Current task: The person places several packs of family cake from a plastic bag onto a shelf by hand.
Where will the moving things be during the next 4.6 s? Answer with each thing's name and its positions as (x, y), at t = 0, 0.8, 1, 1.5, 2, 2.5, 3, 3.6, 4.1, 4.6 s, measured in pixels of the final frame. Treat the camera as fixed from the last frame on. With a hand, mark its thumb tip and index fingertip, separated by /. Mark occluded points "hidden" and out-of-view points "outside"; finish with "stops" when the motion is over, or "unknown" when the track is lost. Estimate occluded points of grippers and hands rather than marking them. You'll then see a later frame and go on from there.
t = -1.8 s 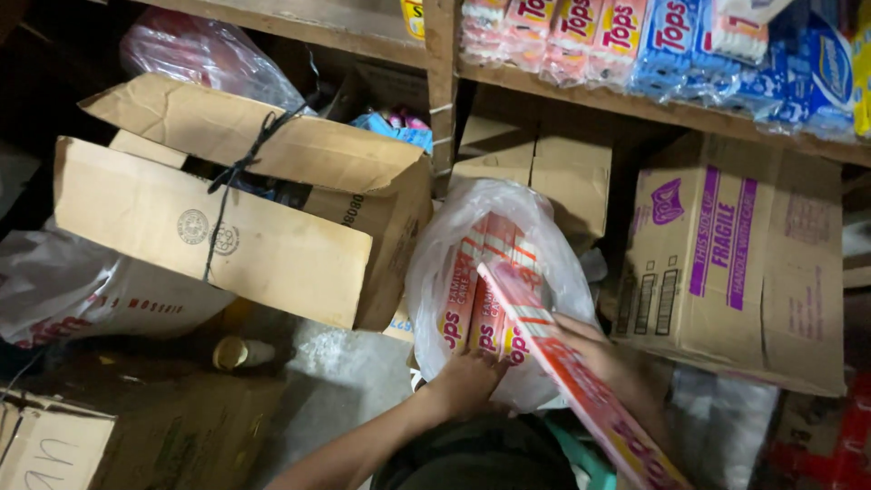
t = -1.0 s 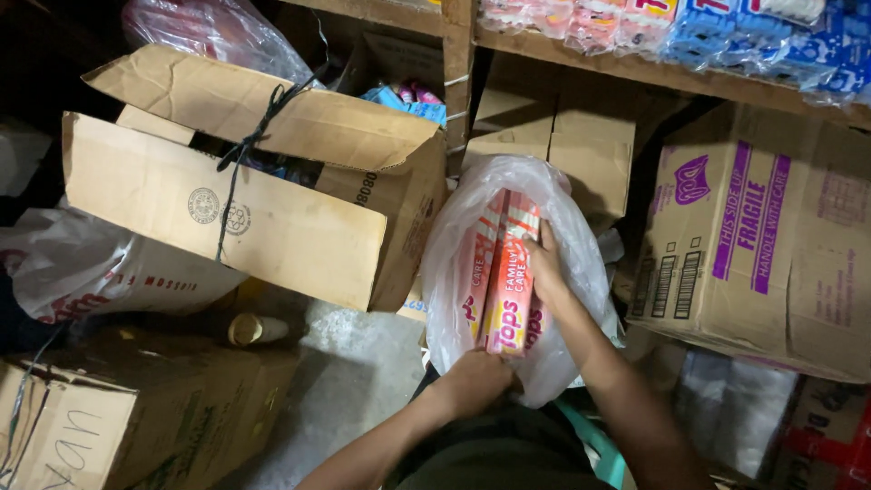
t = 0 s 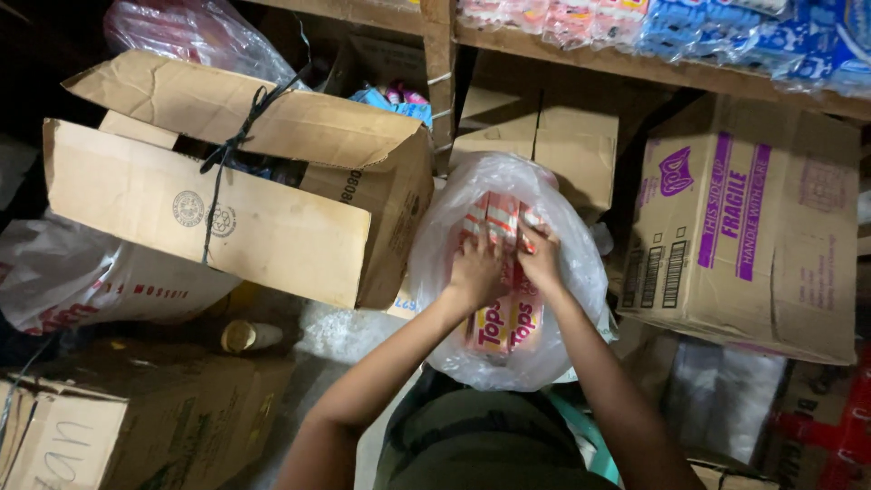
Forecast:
pink Tops pack: outside outside outside outside outside outside (539, 84) (631, 378) (586, 348) (549, 292)
translucent white plastic bag: (506, 272) (506, 272) (506, 272) (506, 272) (506, 272) (506, 272) (506, 272) (506, 272) (516, 302) (512, 298)
left hand: (511, 293)/(499, 235) (502, 297)/(498, 248) (499, 266)/(495, 258) (490, 274)/(494, 258) (489, 267)/(491, 256) (490, 268)/(493, 255) (498, 268)/(499, 256) (505, 251)/(504, 225) (531, 198)/(527, 204) (535, 203)/(541, 187)
right hand: (514, 248)/(519, 219) (514, 229)/(504, 221) (515, 150)/(506, 146) (506, 1)/outside (500, 48)/(501, 20) (520, 30)/(503, 35) (566, 150)/(550, 135) (786, 445)/(744, 399) (650, 441)/(629, 420) (558, 336)/(548, 316)

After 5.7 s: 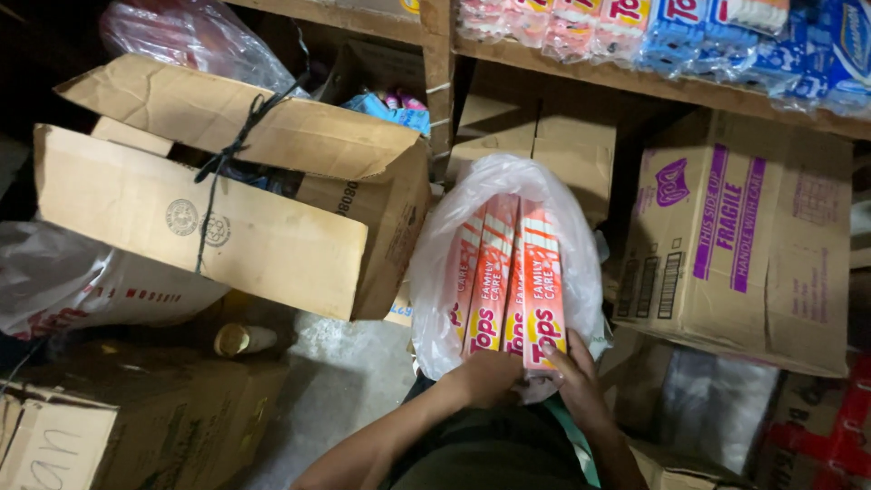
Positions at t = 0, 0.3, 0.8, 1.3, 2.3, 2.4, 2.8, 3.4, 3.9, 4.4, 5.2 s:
pink Tops pack: (542, 286) (522, 286) (531, 287) (528, 280) stops
pink Tops pack: outside outside outside outside outside outside outside outside (489, 35) (507, 215) (540, 372)
left hand: (517, 404)/(513, 384) (525, 401)/(527, 399) (533, 396)/(540, 396) (529, 334)/(543, 299) (488, 300)/(497, 284) (483, 299)/(493, 284) (464, 296)/(472, 283) (472, 294)/(480, 282) (478, 150)/(500, 139) (512, 253)/(510, 217) (463, 331)/(447, 284)
right hand: (549, 346)/(543, 331) (526, 337)/(520, 327) (535, 348)/(535, 328) (528, 350)/(537, 326) (504, 125)/(501, 115) (495, 68)/(495, 58) (483, 0)/outside (516, 32)/(512, 6) (544, 145)/(547, 141) (554, 268)/(560, 243) (534, 343)/(519, 327)

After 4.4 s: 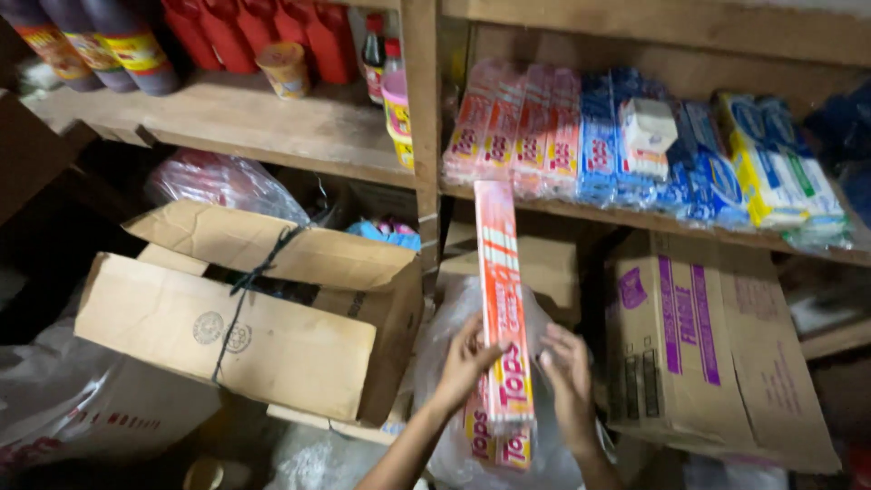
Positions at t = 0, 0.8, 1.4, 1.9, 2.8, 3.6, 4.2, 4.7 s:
pink Tops pack: (502, 302) (544, 459) (493, 377) (469, 371) (459, 367) stops
pink Tops pack: (563, 122) (563, 122) (563, 122) (563, 122) (563, 122) (563, 122) (563, 122) (573, 149)
translucent white plastic bag: (504, 381) (506, 373) (508, 372) (500, 370) (497, 364) (497, 383) stops
left hand: (508, 344)/(503, 313) (467, 426)/(450, 378) (434, 423)/(430, 369) (439, 454)/(401, 384) (428, 439)/(420, 383) (443, 415)/(409, 360) (453, 404)/(447, 369) (487, 376)/(490, 357)
right hand: (545, 356)/(547, 334) (536, 438)/(520, 425) (487, 347)/(481, 331) (473, 345)/(482, 327) (473, 358)/(479, 329) (509, 225)/(510, 221) (559, 189)/(563, 180) (564, 204)/(562, 190)

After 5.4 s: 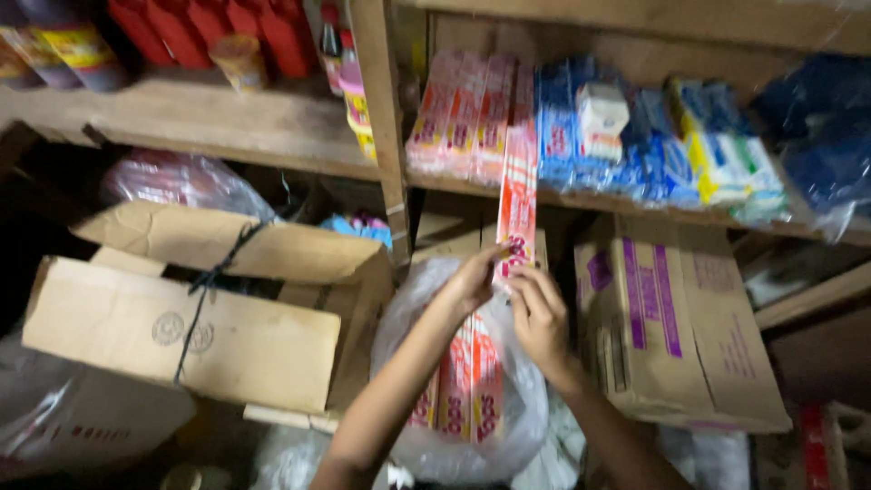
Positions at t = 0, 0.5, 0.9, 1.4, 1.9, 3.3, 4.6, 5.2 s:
pink Tops pack: (517, 211) (524, 280) (544, 413) (483, 366) (454, 349) (449, 358) (459, 338) (459, 338)
pink Tops pack: (495, 109) (495, 109) (495, 109) (495, 109) (495, 109) (495, 109) (495, 109) (498, 130)
translucent white plastic bag: (460, 370) (460, 370) (454, 354) (459, 353) (457, 357) (459, 369) stops
left hand: (503, 245)/(518, 248) (522, 356)/(522, 333) (492, 476)/(480, 405) (470, 475)/(479, 467) (470, 473)/(478, 473) (466, 386)/(458, 350) (462, 369)/(462, 357) (466, 374)/(465, 353)
right hand: (514, 288)/(511, 279) (551, 306)/(538, 285) (552, 401)/(532, 384) (491, 355)/(478, 341) (463, 340)/(461, 322) (474, 357)/(472, 337) (495, 165)/(496, 149) (502, 173)/(497, 165)

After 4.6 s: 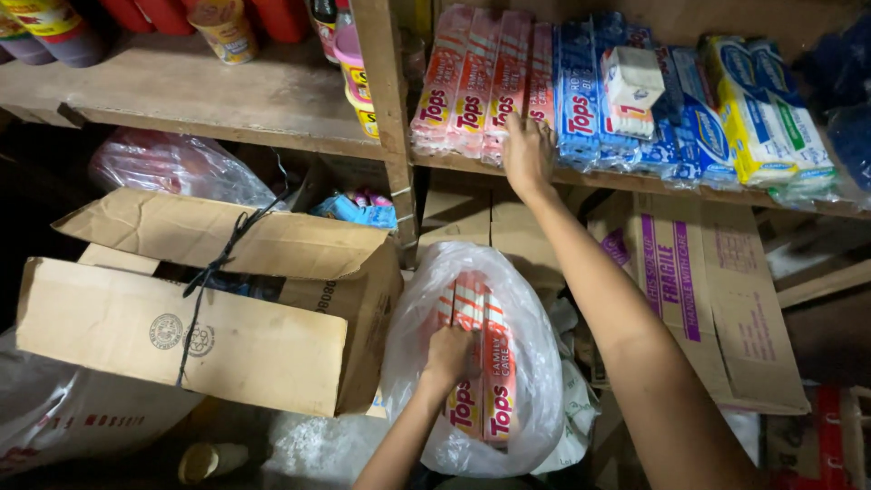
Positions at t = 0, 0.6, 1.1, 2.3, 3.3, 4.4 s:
pink Tops pack: (509, 75) (510, 103) (523, 135) (518, 300) (479, 372) (504, 363)
left hand: (474, 361)/(474, 348) (479, 368)/(478, 345) (483, 346)/(474, 328) (513, 344)/(512, 320) (475, 378)/(476, 382) (502, 367)/(505, 357)
right hand: (509, 140)/(510, 122) (517, 150)/(513, 141) (526, 191)/(536, 194) (524, 429)/(512, 376) (561, 341)/(572, 314) (546, 450)/(557, 427)

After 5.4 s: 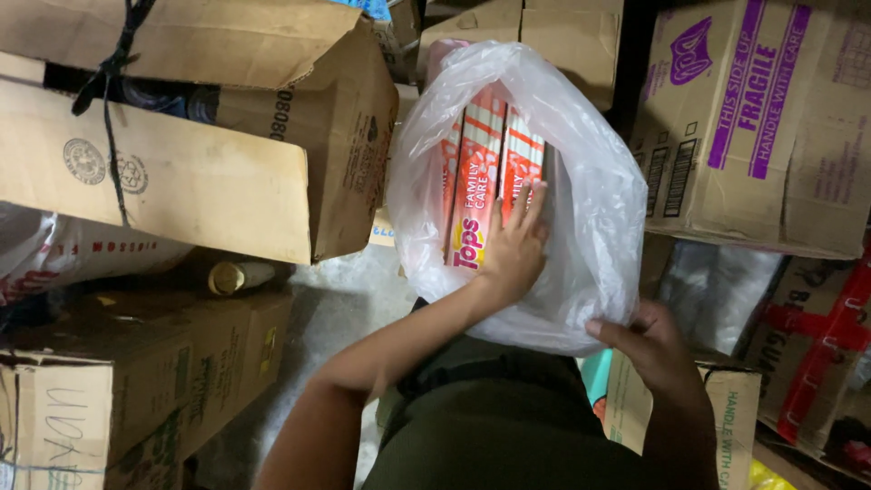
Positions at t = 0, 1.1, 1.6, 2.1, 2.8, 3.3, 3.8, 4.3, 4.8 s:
pink Tops pack: (521, 184) (502, 227) stops
pink Tops pack: outside outside outside outside (485, 19) (552, 199) (561, 339) (532, 250) (467, 191)
translucent white plastic bag: (517, 200) (503, 234) (503, 234) (503, 234) (503, 234) (503, 234) (519, 201) (531, 199) (509, 199)
left hand: (538, 251)/(537, 213) (463, 228)/(471, 192) (424, 241)/(431, 219) (436, 227)/(442, 214) (509, 104)/(523, 90) (551, 297)/(550, 239) (459, 259)/(410, 205) (430, 261)/(406, 192) (425, 276)/(402, 194)
right hand: (595, 327)/(588, 320) (650, 84)/(647, 71) outside outside (534, 185)/(535, 174) (576, 194)/(579, 140) (583, 329)/(556, 274) (527, 233)/(519, 185) (466, 176)/(490, 128)

